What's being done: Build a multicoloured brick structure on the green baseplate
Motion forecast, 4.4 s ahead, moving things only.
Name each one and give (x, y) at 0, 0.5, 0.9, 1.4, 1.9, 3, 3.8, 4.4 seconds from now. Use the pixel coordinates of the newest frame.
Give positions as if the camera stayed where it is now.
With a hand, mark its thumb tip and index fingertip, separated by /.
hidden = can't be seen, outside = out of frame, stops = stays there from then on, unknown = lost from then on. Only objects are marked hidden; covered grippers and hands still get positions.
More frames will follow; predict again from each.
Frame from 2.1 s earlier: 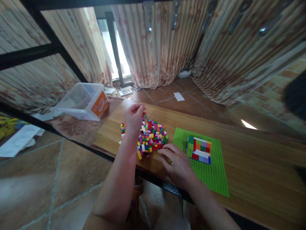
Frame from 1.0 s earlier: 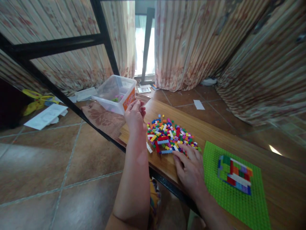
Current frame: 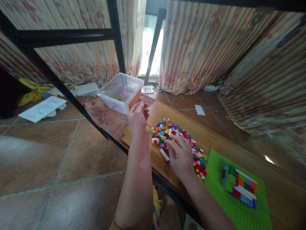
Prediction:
small light blue brick: hidden (164, 133) (216, 146) (271, 188) (253, 182) (247, 181) stops
left hand: (144, 102)/(144, 103) (146, 102)/(145, 103) (159, 102)/(156, 104) (236, 158)/(237, 160) (234, 167)/(238, 168) (244, 183)/(248, 183) (235, 184)/(243, 180) (236, 178)/(245, 177)
right hand: (168, 145)/(164, 142) (166, 135)/(162, 134) (215, 150)/(211, 145) (270, 190)/(262, 184) (250, 185)/(241, 177) (247, 180)/(249, 183) (244, 179)/(246, 180) (264, 186)/(252, 183)

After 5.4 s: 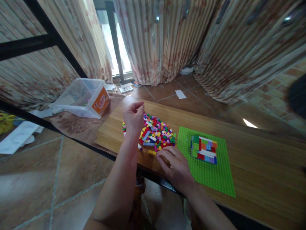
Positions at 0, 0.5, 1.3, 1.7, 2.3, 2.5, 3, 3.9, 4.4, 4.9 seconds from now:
long white brick: (140, 146) (145, 142) (153, 135) (197, 140) (205, 141) (207, 143) (216, 144) (207, 145) (202, 140) (201, 139)
left hand: (143, 106)/(144, 103) (135, 104)/(135, 102) (148, 105)/(147, 105) (204, 141)/(201, 144) (202, 138)/(201, 139) (204, 141)/(204, 142) (198, 139)/(199, 138) (205, 142)/(207, 143) (158, 139)/(160, 138) (164, 133)/(163, 134)
right hand: (159, 157)/(156, 157) (131, 146)/(132, 145) (155, 137)/(154, 138) (196, 139)/(194, 139) (231, 141)/(225, 140) (219, 144)/(214, 140) (222, 146)/(217, 144) (211, 147)/(207, 145) (208, 145)/(205, 142) (207, 144)/(204, 140)

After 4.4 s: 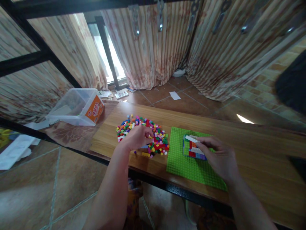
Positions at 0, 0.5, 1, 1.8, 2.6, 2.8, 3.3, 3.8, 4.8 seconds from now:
long white brick: (191, 139) (190, 138) (214, 132) (191, 143) (207, 139) (209, 140) (206, 142) stops
long white brick: hidden (151, 131) (177, 139) (192, 135) (189, 143) (185, 141) (186, 147) (187, 145) (184, 140)
left hand: (151, 141)/(153, 140) (155, 135)/(155, 136) (179, 137)/(180, 136) (193, 137)/(192, 134) (192, 138)/(193, 135) (187, 135)/(188, 134) (190, 139)/(191, 139) (193, 137)/(191, 139) (185, 134)/(187, 136)
right hand: (197, 143)/(194, 140) (196, 142)/(193, 139) (215, 138)/(211, 133) (196, 146)/(194, 147) (211, 140)/(207, 140) (212, 142)/(210, 142) (211, 144)/(207, 144) stops

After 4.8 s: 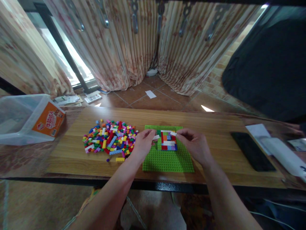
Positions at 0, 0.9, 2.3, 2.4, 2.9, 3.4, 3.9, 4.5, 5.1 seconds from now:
long white brick: (174, 134) (144, 142) hidden hidden hidden hidden hidden hidden hidden
long white brick: (156, 137) hidden hidden hidden hidden hidden hidden (133, 140) (133, 140)
small lime green brick: hidden hidden (149, 147) (150, 146) (157, 144) (157, 135) (160, 136) (172, 137) (168, 138)
left hand: (156, 131)/(158, 133) (134, 132)/(138, 130) (141, 135)/(142, 135) (141, 135)/(143, 134) (141, 132)/(143, 134) (157, 133)/(156, 133) (160, 134)/(160, 135) stops
right hand: (176, 135)/(175, 136) (146, 147)/(144, 148) (145, 145)/(143, 149) (146, 144)/(143, 148) (151, 141)/(148, 145) (155, 137)/(154, 135) (160, 138)/(157, 136) (174, 137)/(171, 137) (169, 140)/(165, 140)

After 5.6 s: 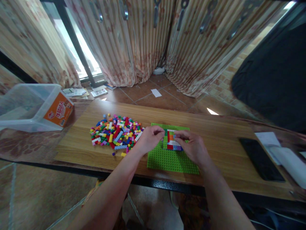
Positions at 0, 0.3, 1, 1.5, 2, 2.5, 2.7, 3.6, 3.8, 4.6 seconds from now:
small lime green brick: (175, 136) (182, 133) (178, 135) hidden hidden hidden hidden hidden hidden hidden
left hand: (164, 134)/(166, 136) (164, 134)/(166, 136) (172, 141)/(175, 143) (172, 143)/(172, 143) (174, 145)/(175, 141) (175, 145)/(174, 144) (175, 146)/(175, 143) (164, 133)/(166, 131) (138, 122)/(141, 117) (124, 124)/(129, 119)
right hand: (175, 138)/(173, 134) (182, 133)/(181, 132) (176, 138)/(178, 138) stops

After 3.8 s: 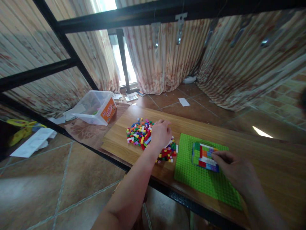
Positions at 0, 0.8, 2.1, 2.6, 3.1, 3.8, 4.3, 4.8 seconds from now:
small dark green brick: hidden hidden (163, 130) (169, 128) (203, 146) (225, 147) (219, 152) (213, 153)
small pink brick: hidden hidden hidden hidden hidden (202, 144) (195, 139) (194, 140)
left hand: (168, 128)/(171, 125) (155, 129)/(159, 124) (162, 132)/(165, 130) (168, 129)/(170, 129) (204, 152)/(203, 146) (203, 150)/(204, 145) (195, 143)/(197, 141) (195, 143)/(197, 141)
right hand: (212, 155)/(212, 156) (213, 154)/(209, 155) (212, 153)/(209, 155) (213, 153)/(209, 155) (210, 150)/(206, 148) (226, 147)/(219, 147) (222, 154)/(216, 152) (214, 154)/(212, 153)

